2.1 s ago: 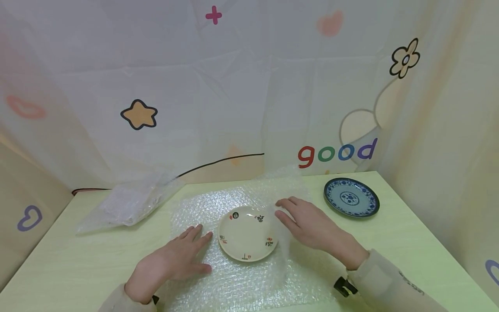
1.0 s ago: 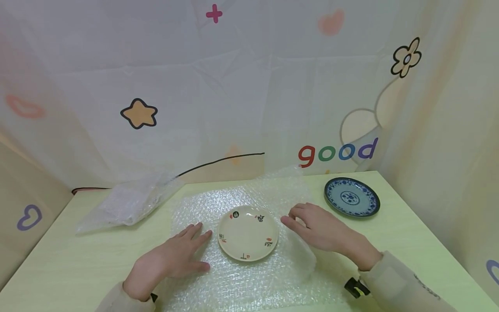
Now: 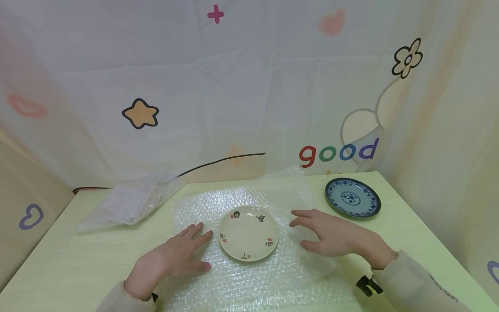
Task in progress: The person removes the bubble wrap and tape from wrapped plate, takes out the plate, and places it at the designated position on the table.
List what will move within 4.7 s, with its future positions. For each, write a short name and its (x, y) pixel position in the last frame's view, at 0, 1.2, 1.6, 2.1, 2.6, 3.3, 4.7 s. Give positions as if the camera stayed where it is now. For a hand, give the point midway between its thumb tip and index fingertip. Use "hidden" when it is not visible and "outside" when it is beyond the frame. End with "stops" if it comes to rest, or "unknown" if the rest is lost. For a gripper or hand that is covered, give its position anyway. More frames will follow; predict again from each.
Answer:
right hand: (295, 229) (303, 230) (303, 228) (302, 228) (301, 228) (301, 229) (285, 215)

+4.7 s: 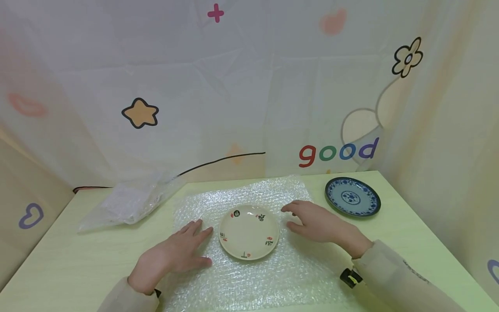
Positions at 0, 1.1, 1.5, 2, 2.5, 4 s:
cream plate with floral pattern: (249, 232) (249, 232) (249, 232) (251, 233) (257, 231) (299, 204)
right hand: (285, 214) (272, 215) (273, 216) (275, 216) (281, 214) (320, 200)

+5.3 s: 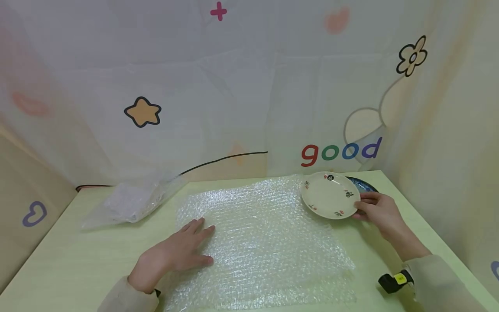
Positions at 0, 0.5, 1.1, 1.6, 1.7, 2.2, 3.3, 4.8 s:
cream plate with floral pattern: (331, 195) (341, 193) (352, 190) (356, 190) (356, 190) (358, 191) (357, 194) (355, 195)
right hand: (350, 197) (361, 196) (371, 196) (375, 197) (375, 197) (377, 197) (376, 199) (355, 188)

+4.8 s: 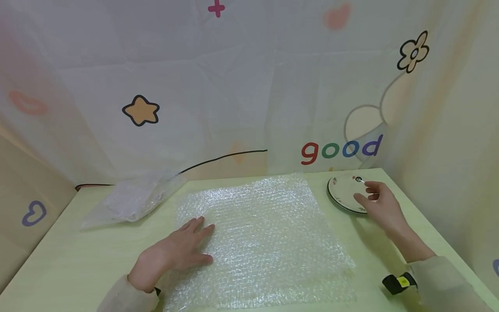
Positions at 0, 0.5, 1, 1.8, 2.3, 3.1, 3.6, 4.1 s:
right hand: (355, 186) (335, 193) (315, 206) (298, 222) (294, 230) unknown

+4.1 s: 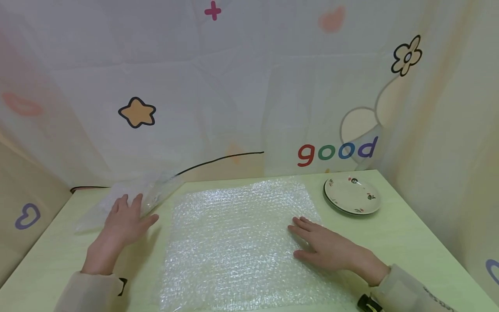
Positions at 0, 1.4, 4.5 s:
bubble-wrapped plate bundle: (129, 201) (126, 219) (138, 234)
left hand: (158, 203) (162, 214) (134, 213)

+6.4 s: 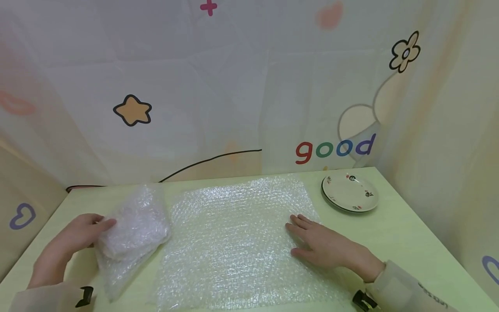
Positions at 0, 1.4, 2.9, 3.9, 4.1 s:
bubble-wrapped plate bundle: (134, 232) (128, 228) (121, 225) (161, 227) (168, 227)
left hand: (121, 215) (111, 208) (102, 203) (146, 205) (153, 205)

